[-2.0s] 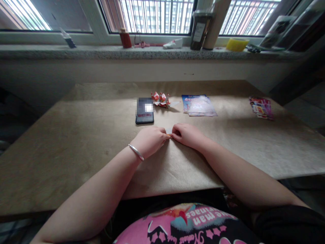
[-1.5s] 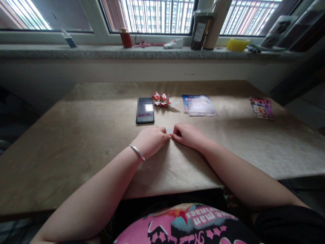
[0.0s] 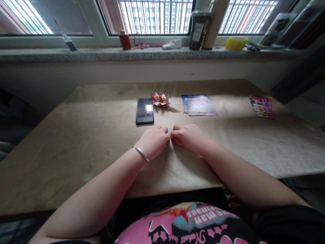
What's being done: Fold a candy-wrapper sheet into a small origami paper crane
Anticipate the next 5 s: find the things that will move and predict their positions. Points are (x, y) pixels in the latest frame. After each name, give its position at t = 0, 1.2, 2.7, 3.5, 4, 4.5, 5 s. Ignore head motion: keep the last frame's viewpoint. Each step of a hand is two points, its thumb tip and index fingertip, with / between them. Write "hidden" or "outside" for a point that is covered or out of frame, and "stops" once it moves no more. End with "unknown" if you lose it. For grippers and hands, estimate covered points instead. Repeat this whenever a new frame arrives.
left hand: (166, 139)/(165, 141) (164, 139)/(161, 143) (165, 137)/(167, 136) (163, 135)/(165, 134) (168, 136)/(168, 132) (168, 135)/(167, 130) (168, 134)/(169, 134)
right hand: (175, 137)/(175, 140) (182, 138)/(180, 140) (176, 134)/(173, 131) (178, 134)/(175, 136) (176, 136)/(173, 135) (176, 137)/(172, 135) (175, 140)/(170, 134)

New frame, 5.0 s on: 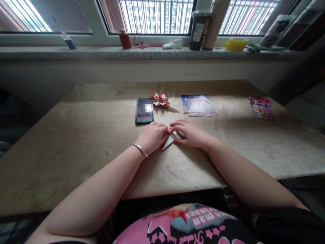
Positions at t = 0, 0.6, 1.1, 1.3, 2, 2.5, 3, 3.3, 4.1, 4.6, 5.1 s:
left hand: (168, 135)/(169, 134) (171, 139)/(168, 138) (168, 138)/(170, 136) (168, 137)/(169, 136) (168, 137)/(168, 138) (168, 138)/(165, 140) (168, 138)/(165, 141) (166, 139)/(164, 142) (169, 137)/(167, 139) (169, 136)/(167, 138) (169, 135)/(165, 137)

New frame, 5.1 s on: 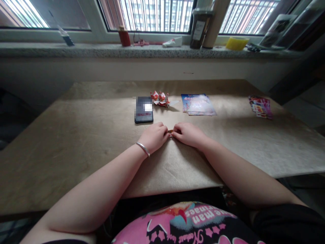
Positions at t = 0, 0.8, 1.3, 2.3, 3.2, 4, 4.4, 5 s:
left hand: (169, 134)/(165, 135) (168, 134)/(166, 134) (167, 135)/(166, 138) (165, 137)/(169, 138) (166, 138)/(168, 140) (165, 138)/(169, 138) (164, 138)/(169, 140) (160, 138)/(158, 142)
right hand: (173, 134)/(175, 136) (173, 134)/(175, 135) (174, 135)/(174, 135) (175, 134)/(174, 136) (175, 134)/(173, 135) (176, 136)/(175, 138) (180, 135)/(180, 138) (182, 135)/(180, 137)

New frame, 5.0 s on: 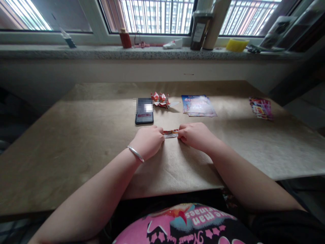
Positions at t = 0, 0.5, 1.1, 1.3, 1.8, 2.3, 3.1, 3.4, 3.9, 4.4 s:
left hand: (161, 139)/(159, 144) (163, 137)/(162, 138) (166, 136)/(167, 137) (167, 136)/(167, 137) (167, 136)/(166, 136) (168, 136)/(168, 135) (168, 135)/(167, 132) (169, 134)/(169, 129) (169, 135)/(168, 132) (167, 133)/(168, 129)
right hand: (182, 136)/(180, 138) (180, 137)/(180, 137) (174, 138)/(173, 136) (174, 136)/(173, 136) (173, 135)/(172, 135) (173, 134)/(172, 134) (173, 130)/(172, 131) (172, 130)/(173, 130) (174, 131)/(175, 131) (173, 132)/(175, 132)

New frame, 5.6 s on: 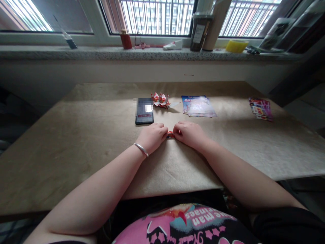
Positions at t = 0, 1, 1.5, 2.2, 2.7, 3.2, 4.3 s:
left hand: (168, 134)/(164, 137) (166, 133)/(166, 135) (168, 133)/(170, 132) (169, 135)/(169, 135) (168, 133)/(168, 134) (168, 133)/(167, 134) (168, 135)/(166, 137)

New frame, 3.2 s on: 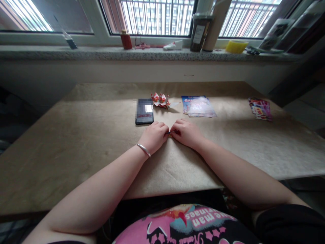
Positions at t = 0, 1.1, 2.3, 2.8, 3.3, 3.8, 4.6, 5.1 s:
left hand: (168, 134)/(167, 134) (168, 135)/(166, 137) (169, 134)/(168, 132) (171, 137)/(171, 134) (170, 139)/(171, 135) (171, 142)/(173, 135) (167, 138)/(169, 136) (167, 138)/(169, 136)

